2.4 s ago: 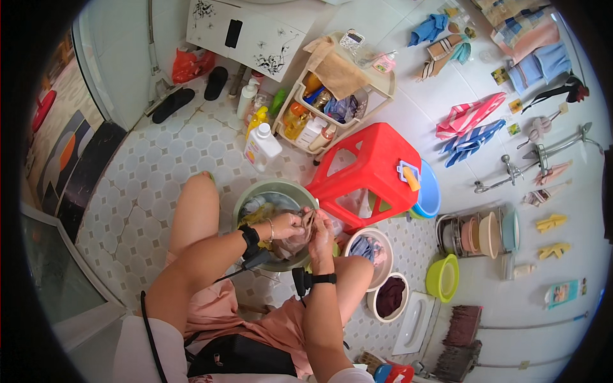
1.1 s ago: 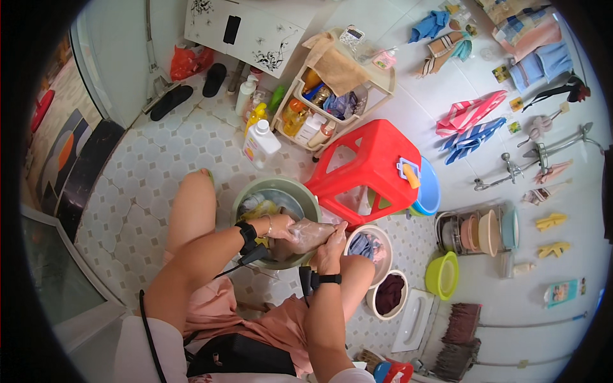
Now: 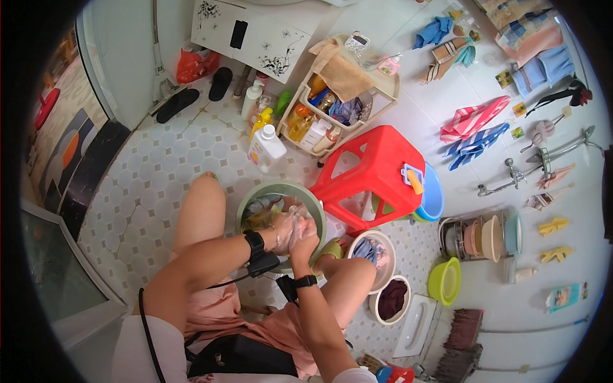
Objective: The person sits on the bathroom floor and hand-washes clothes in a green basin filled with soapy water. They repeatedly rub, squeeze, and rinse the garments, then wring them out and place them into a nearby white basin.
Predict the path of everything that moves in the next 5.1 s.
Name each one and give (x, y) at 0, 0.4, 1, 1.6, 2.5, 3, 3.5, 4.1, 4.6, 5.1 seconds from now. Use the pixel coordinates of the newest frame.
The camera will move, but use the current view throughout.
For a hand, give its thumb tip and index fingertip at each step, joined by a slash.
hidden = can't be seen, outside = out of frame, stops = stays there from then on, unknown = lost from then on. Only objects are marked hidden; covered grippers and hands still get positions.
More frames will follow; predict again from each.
beige garment: (295, 219) (303, 227) (303, 226) (298, 217) (298, 230) (290, 224) (295, 231) (291, 224) (290, 226) (291, 238)
left hand: (296, 208)/(301, 220) (309, 228)/(308, 230) (309, 223)/(304, 224) (293, 206)/(298, 215) (303, 216)/(297, 225) (299, 217)/(297, 223) (304, 228)/(304, 231) (290, 213)/(295, 216) (295, 229)/(299, 225) (299, 215)/(300, 224)
right hand: (300, 219)/(300, 226) (306, 220)/(306, 228) (326, 221)/(322, 217) (297, 220)/(296, 227) (319, 217)/(313, 216) (296, 223)/(301, 225) (297, 223)/(300, 228) (279, 232)/(299, 212) (279, 226)/(295, 212) (301, 219)/(303, 218)

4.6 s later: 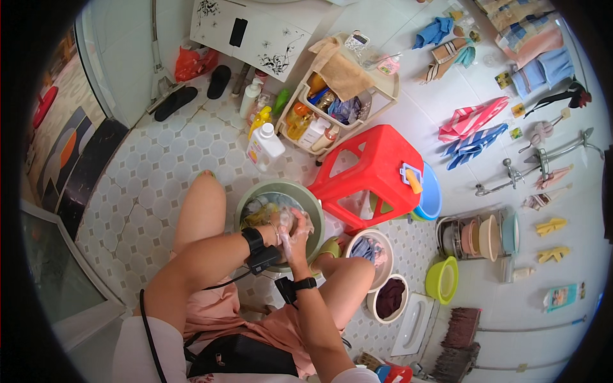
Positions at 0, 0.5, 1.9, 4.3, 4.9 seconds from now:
beige garment: (286, 225) (288, 236) (293, 239) (300, 227) (296, 215)
left hand: (291, 227)/(295, 224) (295, 213)/(296, 222) (304, 226)/(302, 227) (302, 218)/(297, 220) (289, 206)/(290, 218)
right hand: (276, 225)/(291, 210) (297, 217)/(299, 216) (317, 219)/(312, 224) (322, 221)/(318, 215) (293, 219)/(291, 224)

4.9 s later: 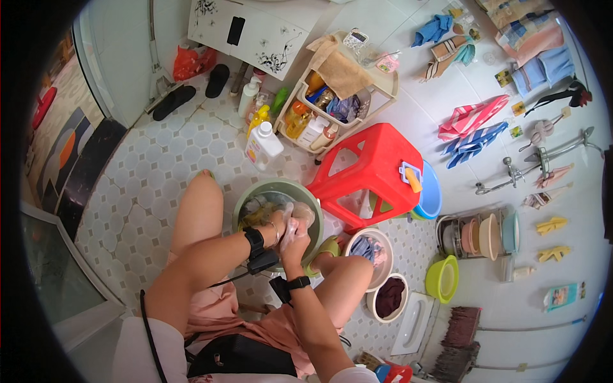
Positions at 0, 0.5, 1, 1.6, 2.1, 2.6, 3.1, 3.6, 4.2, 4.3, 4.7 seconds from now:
beige garment: (300, 215) (300, 219) (305, 234) (292, 228) (291, 223) (300, 233) (296, 226) (291, 230) (292, 244) (293, 242) (300, 219)
left hand: (293, 207)/(294, 219) (296, 211)/(300, 224) (308, 231)/(307, 226) (297, 209)/(295, 216) (296, 212)/(300, 224) (309, 232)/(308, 229) (296, 203)/(291, 197) (297, 213)/(296, 225) (305, 217)/(303, 225) (306, 221)/(300, 227) (297, 205)/(295, 217)
right hand: (296, 220)/(295, 224) (301, 219)/(298, 222) (329, 220)/(323, 220) (304, 219)/(302, 223) (299, 218)/(298, 222) (326, 221)/(318, 222) (309, 219)/(308, 218) (302, 218)/(302, 225) (314, 221)/(301, 218) (315, 222)/(307, 218) (301, 223)/(294, 228)

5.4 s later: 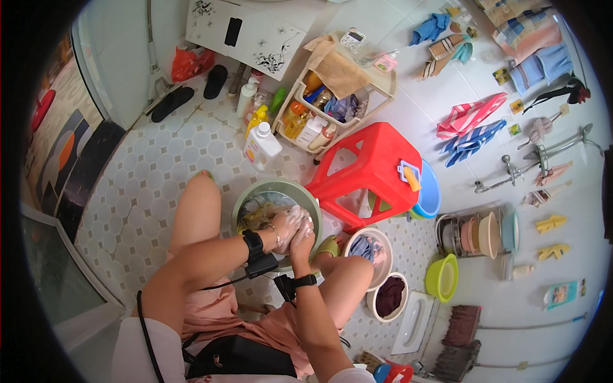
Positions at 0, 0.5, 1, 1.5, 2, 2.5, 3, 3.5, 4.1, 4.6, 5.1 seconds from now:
beige garment: (297, 225) (301, 227) (293, 218) (289, 218) (289, 230) (290, 220) (289, 226) (292, 232) stops
left hand: (298, 210)/(305, 220) (302, 218)/(300, 225) (295, 212)/(296, 211) (291, 216)/(291, 214) (295, 210)/(300, 208) (295, 226)/(292, 229) (291, 240)/(297, 225) (285, 226)/(281, 223) (297, 210)/(292, 219) (296, 213)/(297, 222) (296, 213)/(296, 228)
right hand: (306, 220)/(298, 221) (321, 222)/(312, 216) (291, 219)/(295, 217) (294, 219)/(296, 207) (305, 222)/(303, 216) (293, 220)/(293, 222) (294, 222)/(292, 222) (313, 220)/(310, 214) (308, 221)/(306, 217) (297, 217)/(290, 227) (301, 218)/(294, 223)

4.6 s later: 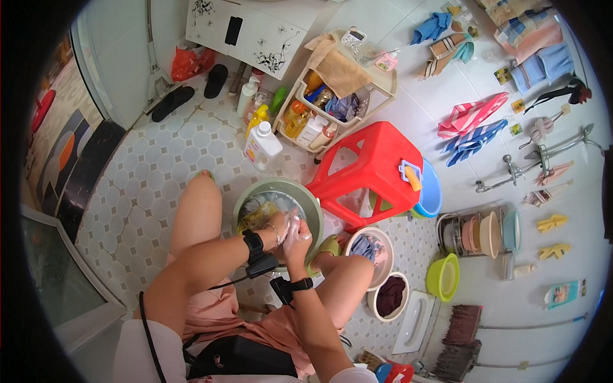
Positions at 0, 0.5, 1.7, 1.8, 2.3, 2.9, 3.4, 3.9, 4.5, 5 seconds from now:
beige garment: (289, 230) (290, 233) (294, 233) (295, 233) (295, 228) (291, 237) (282, 221) (277, 235) (273, 229) (284, 234)
left hand: (297, 212)/(298, 221) (297, 213)/(298, 228) (306, 221)/(306, 223) (302, 216)/(301, 219) (294, 210)/(299, 226) (295, 209)/(303, 225) (282, 175)/(291, 185) (285, 203)/(283, 211) (277, 204)/(283, 215) (299, 226)/(297, 223)
right hand: (298, 217)/(292, 227) (302, 218)/(295, 223) (314, 220)/(318, 212) (309, 220)/(317, 213) (299, 217)/(294, 221) (302, 216)/(298, 221) (279, 230)/(280, 221) (295, 216)/(298, 215) (282, 214)/(281, 225) (317, 216)/(309, 214)

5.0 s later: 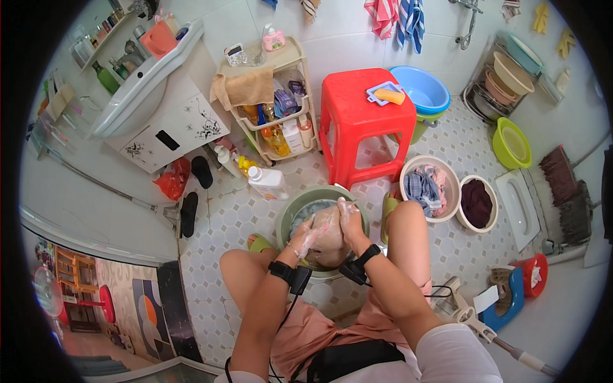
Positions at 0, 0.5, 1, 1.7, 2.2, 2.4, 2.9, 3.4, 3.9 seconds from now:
beige garment: (328, 237) (312, 227) (319, 226) (327, 226) (323, 219) (321, 226) (325, 238) stops
left hand: (329, 223)/(331, 219) (304, 217)/(306, 218) (304, 213)/(318, 218) (311, 212)/(317, 218) (306, 212)/(320, 223) (309, 213)/(323, 223) (315, 214)/(326, 220) (314, 212)/(319, 217) (317, 218)/(322, 218)
right hand: (342, 201)/(337, 203) (310, 227)/(318, 222) (315, 225)/(322, 219) (335, 205)/(333, 201) (316, 224)/(323, 229) (319, 219)/(326, 226) (330, 209)/(330, 213) (327, 216)/(328, 215) (320, 221)/(325, 222)

